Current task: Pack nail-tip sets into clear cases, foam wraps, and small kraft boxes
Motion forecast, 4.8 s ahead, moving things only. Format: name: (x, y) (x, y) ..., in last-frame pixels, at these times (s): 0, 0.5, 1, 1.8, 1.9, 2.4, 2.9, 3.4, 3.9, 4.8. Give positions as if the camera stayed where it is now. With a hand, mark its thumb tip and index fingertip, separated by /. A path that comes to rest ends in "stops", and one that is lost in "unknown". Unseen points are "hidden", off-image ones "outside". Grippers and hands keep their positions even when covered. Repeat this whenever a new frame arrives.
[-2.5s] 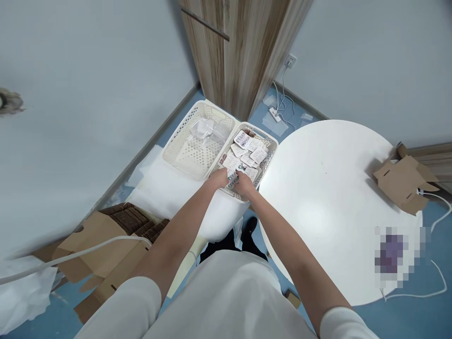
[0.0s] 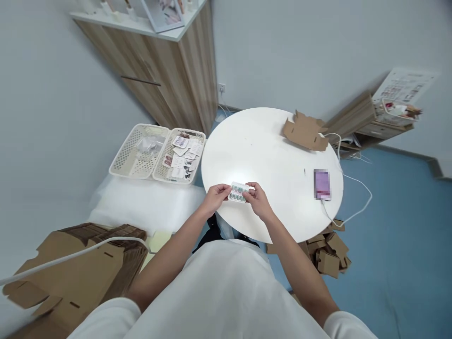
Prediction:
white card of green nail tips: (239, 193) (281, 217) (284, 219) (257, 199) (253, 200) (219, 185) (217, 184) (216, 175) stops
left hand: (232, 189)/(233, 191) (278, 215)/(275, 215) (280, 232)/(280, 205) (254, 211)/(252, 192) (250, 209)/(247, 191) (215, 192)/(213, 180) (212, 195)/(211, 180) (213, 189)/(211, 175) stops
right hand: (244, 193)/(246, 186) (295, 237)/(296, 212) (289, 232)/(291, 210) (265, 209)/(265, 193) (260, 208)/(260, 191) (225, 191)/(225, 178) (221, 194)/(227, 182) (216, 187)/(223, 176) (215, 188)/(222, 176) (217, 191)/(223, 176)

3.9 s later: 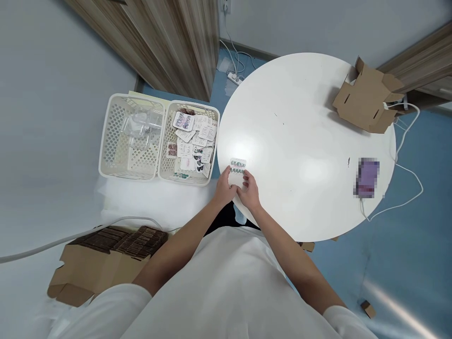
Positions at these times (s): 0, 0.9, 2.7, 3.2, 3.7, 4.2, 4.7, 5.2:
clear hinged plastic case: (138, 128) (138, 128) (138, 128) (138, 128) (143, 136) (142, 164) (262, 225) (322, 254)
left hand: (233, 187)/(230, 166) (233, 188)/(228, 169) (148, 151)/(145, 142) unknown
right hand: (238, 187)/(245, 170) (240, 190)/(246, 171) (171, 145)/(159, 134) (161, 131)/(159, 121) (154, 145)/(148, 132) (153, 164)/(156, 157) (272, 233)/(277, 217) (331, 255)/(327, 245)

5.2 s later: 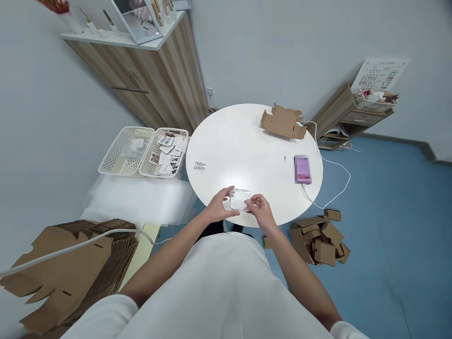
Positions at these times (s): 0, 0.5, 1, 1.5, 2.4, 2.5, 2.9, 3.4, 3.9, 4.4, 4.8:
clear hinged plastic case: (240, 200) (239, 199) (239, 191) (244, 193) (242, 193) (242, 189) (243, 194) (239, 194) (241, 191) (243, 188) (244, 188)
left hand: (238, 214)/(234, 187) (236, 211)/(238, 187) (238, 198)/(238, 194) (236, 210)/(242, 181) (238, 208)/(241, 183) (240, 206)/(238, 181) (236, 194)/(240, 189) (234, 201)/(239, 182) (235, 204)/(243, 183) (235, 190)/(239, 182) (234, 194)/(236, 190)
right hand: (249, 202)/(252, 201) (241, 214)/(243, 191) (251, 201)/(252, 186) (255, 192)/(253, 188) (243, 207)/(248, 191) (244, 201)/(253, 186) (251, 192)/(253, 184) (238, 206)/(242, 190) (243, 204)/(245, 190) (249, 195)/(249, 187) (262, 177)/(253, 181)

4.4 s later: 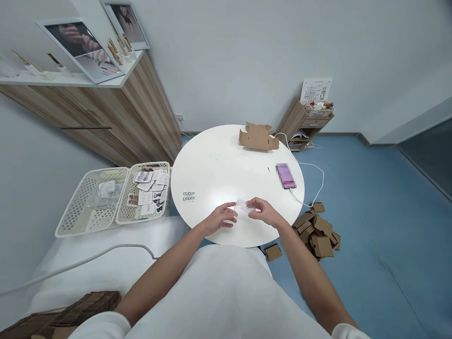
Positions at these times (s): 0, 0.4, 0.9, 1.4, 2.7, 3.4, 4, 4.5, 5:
white card of green nail tips: (189, 196) (189, 196) (189, 196) (189, 196) (189, 196) (189, 197) (191, 198) (222, 205) (253, 204)
clear hinged plastic case: (242, 210) (242, 209) (243, 204) (251, 198) stops
left hand: (235, 214)/(236, 203) (234, 218)/(234, 212) (239, 213)/(238, 209) (246, 209)/(246, 206) (187, 205)/(182, 194) (184, 204)/(185, 192) (186, 205)/(187, 192) (217, 213)/(218, 199) (248, 212)/(248, 198)
right hand: (250, 215)/(247, 206) (256, 194)/(249, 199) (252, 212)/(252, 206) (258, 208)/(258, 201) (213, 204)/(213, 194) (195, 202)/(195, 191) (198, 205)/(196, 191) (228, 213)/(227, 198) (257, 213)/(256, 199)

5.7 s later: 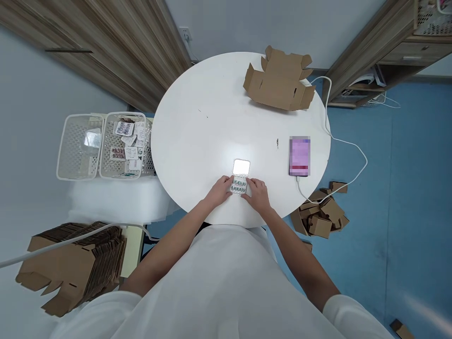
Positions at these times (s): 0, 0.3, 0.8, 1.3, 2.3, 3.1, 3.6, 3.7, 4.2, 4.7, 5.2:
white card of green nail tips: (239, 186) (239, 186) (234, 190) (229, 197) (237, 193) (241, 195) (234, 193) (230, 192) (192, 185) (166, 169) (166, 166)
clear hinged plastic case: (240, 177) (240, 177) (235, 181) (232, 190) (238, 192) (241, 194) (234, 192) (230, 191) (192, 184) (167, 169) (166, 165)
left hand: (231, 194)/(236, 177) (232, 195)/(231, 178) (226, 191)/(228, 184) (221, 195)/(223, 188) (227, 192)/(231, 188) (231, 200)/(232, 192) (225, 200)/(227, 200) (220, 200)/(221, 192) (186, 193)/(184, 177) (165, 178)/(163, 164) (162, 178)/(161, 166)
right hand: (242, 195)/(246, 179) (244, 195)/(248, 178) (243, 196)/(244, 183) (245, 186)/(243, 183) (250, 193)/(249, 189) (248, 202)/(250, 196) (241, 201)/(245, 192) (237, 200)/(241, 190) (197, 194)/(203, 180) (166, 179)/(170, 171) (166, 176)/(176, 166)

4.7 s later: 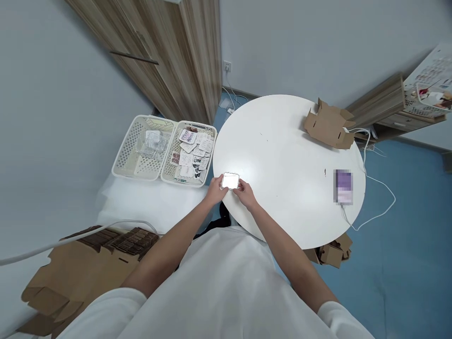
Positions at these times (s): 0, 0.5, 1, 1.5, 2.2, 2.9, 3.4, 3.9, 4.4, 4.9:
white card of green nail tips: (230, 181) (228, 177) (227, 166) stops
clear hinged plastic case: (230, 181) (228, 176) (227, 165) stops
white foam wrap sheet: (150, 202) (150, 202) (150, 202) (150, 202) (150, 202) (150, 202) (150, 202) (154, 204) (151, 203) (137, 211)
left hand: (228, 189)/(224, 175) (225, 188)/(221, 177) (224, 180)/(219, 167) (225, 181)/(218, 168) (229, 188)/(215, 174) (213, 238)/(208, 229) (182, 241)/(177, 233) (182, 235)/(171, 222) (178, 235)/(171, 221) (177, 232)/(165, 220)
right hand: (235, 190)/(234, 182) (233, 187)/(237, 178) (230, 176)/(235, 167) (229, 177)/(235, 167) (237, 196)/(243, 179) (235, 228)/(231, 222) (193, 224)/(187, 210) (177, 227)/(167, 219) (164, 216)/(166, 211) (153, 209)/(146, 205)

